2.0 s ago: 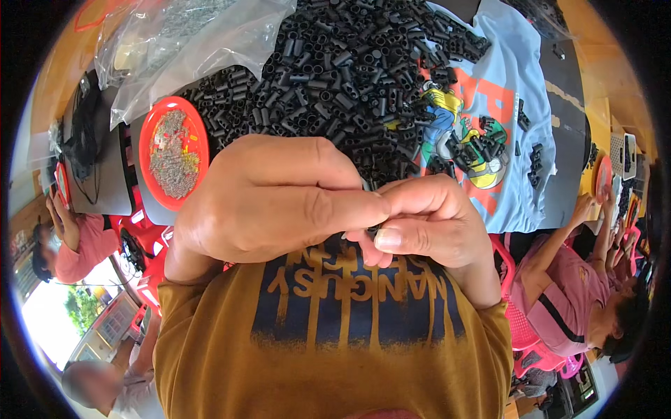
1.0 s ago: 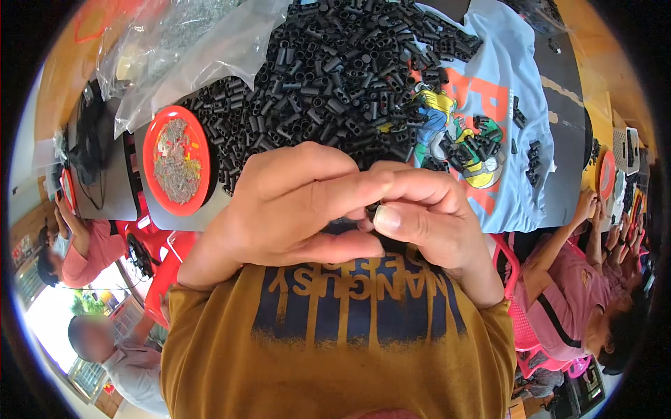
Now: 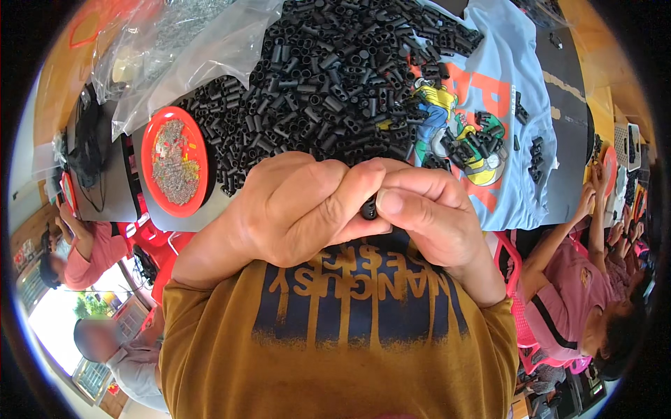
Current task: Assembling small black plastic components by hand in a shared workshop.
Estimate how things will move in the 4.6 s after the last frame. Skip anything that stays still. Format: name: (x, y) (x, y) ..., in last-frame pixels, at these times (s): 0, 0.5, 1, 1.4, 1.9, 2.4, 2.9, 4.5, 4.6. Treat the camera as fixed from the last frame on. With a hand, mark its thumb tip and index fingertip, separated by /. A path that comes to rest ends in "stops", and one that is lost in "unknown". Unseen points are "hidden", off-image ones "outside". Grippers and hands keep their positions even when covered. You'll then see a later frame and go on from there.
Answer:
left hand: (367, 214)/(377, 166) (366, 210)/(380, 158) (372, 228)/(364, 192) (368, 221)/(345, 179) (361, 217)/(329, 189) (360, 212)/(326, 187) (354, 210)/(324, 192) (346, 215)/(316, 190) (346, 214)/(315, 190)
right hand: (389, 196)/(361, 209) (374, 196)/(358, 216) (406, 199)/(382, 183) (392, 193)/(369, 175) (382, 187)/(361, 167) (373, 183)/(357, 167) (375, 187)/(350, 168) (351, 183)/(334, 165) (351, 182)/(333, 165)

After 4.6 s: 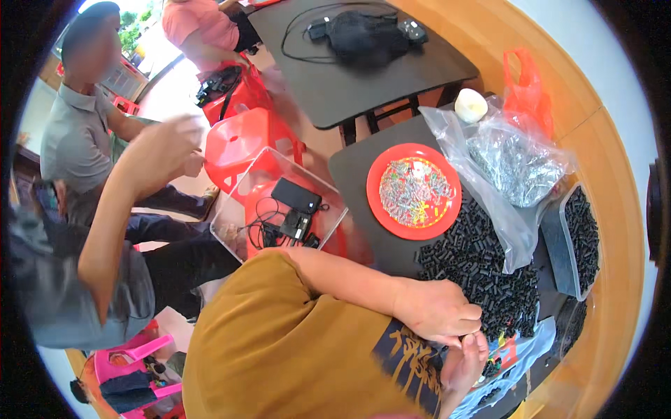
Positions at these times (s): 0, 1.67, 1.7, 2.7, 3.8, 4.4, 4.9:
left hand: (453, 344)/(463, 325) (456, 347)/(485, 322) (456, 346)/(484, 322) (459, 345)/(484, 320) (458, 346)/(484, 320) (450, 349)/(475, 323) (449, 352)/(467, 327)

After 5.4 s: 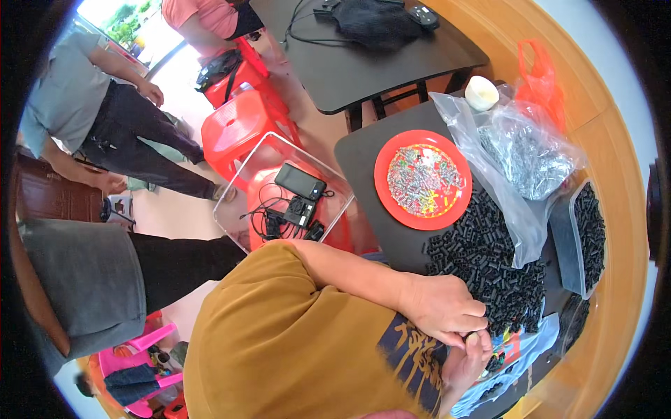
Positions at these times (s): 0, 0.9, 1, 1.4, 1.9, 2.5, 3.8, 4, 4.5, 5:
black plastic cord lock: hidden (473, 350) (474, 349) (469, 352) (470, 358) (616, 284) hidden hidden hidden hidden
left hand: (454, 346)/(480, 324) (461, 351)/(500, 340) (460, 350)/(500, 340) (452, 351)/(489, 343) (455, 352)/(499, 348) (458, 338)/(488, 335) (453, 350)/(472, 346) (453, 348)/(469, 342) (453, 350)/(474, 347) (453, 351)/(474, 348)
right hand: (477, 337)/(469, 322) (477, 354)/(477, 341) (477, 354)/(477, 341) (480, 353)/(476, 342) (477, 360)/(473, 349) (613, 289)/(610, 287) outside outside/(527, 405) outside/(529, 415) outside/(531, 412)

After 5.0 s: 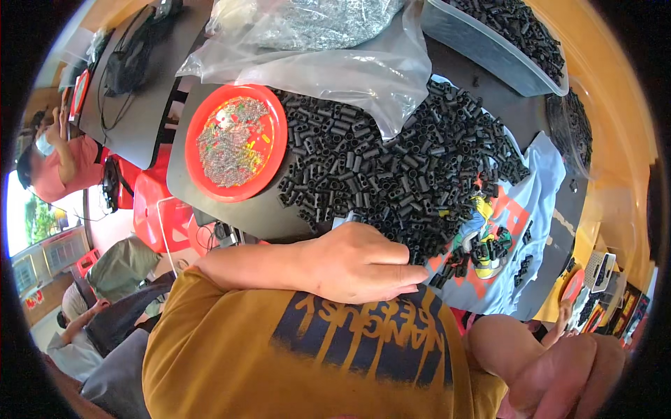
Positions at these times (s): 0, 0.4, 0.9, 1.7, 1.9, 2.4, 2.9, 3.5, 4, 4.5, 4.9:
black plastic barrel: hidden hidden hidden hidden hidden hidden (367, 248) (386, 261) hidden hidden hidden
left hand: (403, 287)/(424, 273) (403, 293)/(416, 277) (403, 314)/(397, 302) (385, 378)/(383, 359) (378, 380)/(376, 359) (365, 293)/(406, 275) (371, 163)/(431, 205) (406, 209)/(437, 218) (424, 244)/(430, 255) (411, 251)/(412, 263) (411, 253)/(414, 268)
right hand: outside/(532, 387) outside/(540, 392) (490, 385)/(495, 351) (372, 307)/(386, 302) (367, 309)/(389, 306) (403, 327)/(414, 317) (384, 278)/(399, 253) (389, 270)/(398, 253) (425, 257)/(435, 241) (448, 211)/(454, 189) (448, 211)/(455, 202)

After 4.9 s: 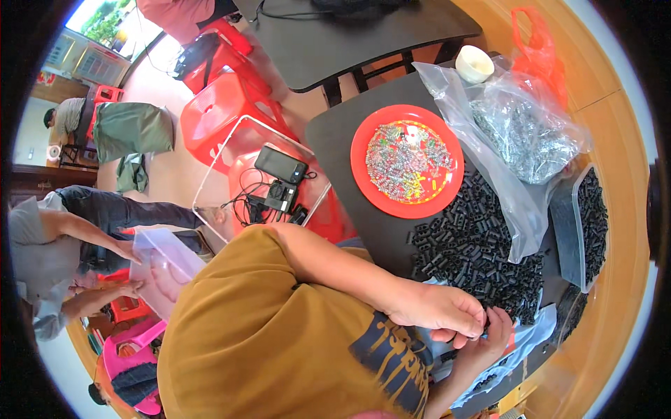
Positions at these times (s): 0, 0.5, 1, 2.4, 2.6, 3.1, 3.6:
black plastic barrel: hidden hidden (482, 335) (478, 340) (474, 329) (472, 343) (452, 366)
left hand: (481, 331)/(470, 340) (480, 331)/(468, 340) (475, 321)/(474, 328) (480, 327)/(475, 334) (479, 317)/(473, 328) (470, 289)/(475, 297) (463, 281)/(473, 278)
right hand: (483, 316)/(491, 313) (482, 316)/(489, 313) (489, 345)/(500, 335) (460, 336)/(482, 328) (457, 327)/(481, 320) (460, 338)/(482, 332) (445, 359)/(459, 359)

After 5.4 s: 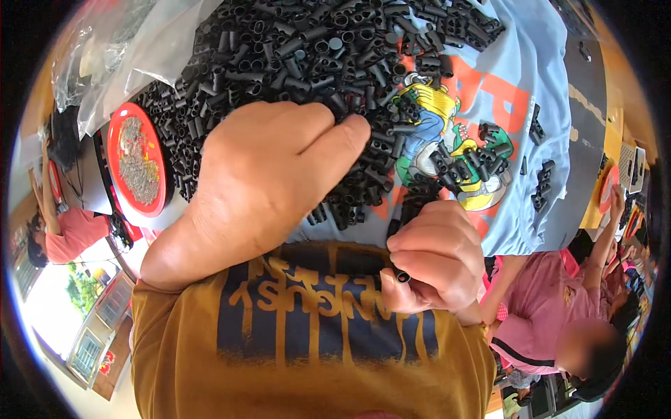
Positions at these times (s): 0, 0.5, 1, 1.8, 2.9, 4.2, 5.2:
black plastic barrel: (402, 275) (402, 274) (409, 264) (444, 252) (423, 226) (346, 219) (326, 213)
left hand: (329, 150)/(358, 125) (364, 141)/(385, 118) (374, 134)/(379, 120) (372, 120)/(381, 107) (292, 191)/(328, 186) (142, 147)/(137, 139) (155, 142)/(154, 137)
right hand: (381, 264)/(402, 257) (382, 265)/(404, 256) (388, 256)/(412, 249) (412, 250)/(442, 241) (396, 236)/(417, 214) (333, 231)/(347, 205) (310, 221)/(335, 194)

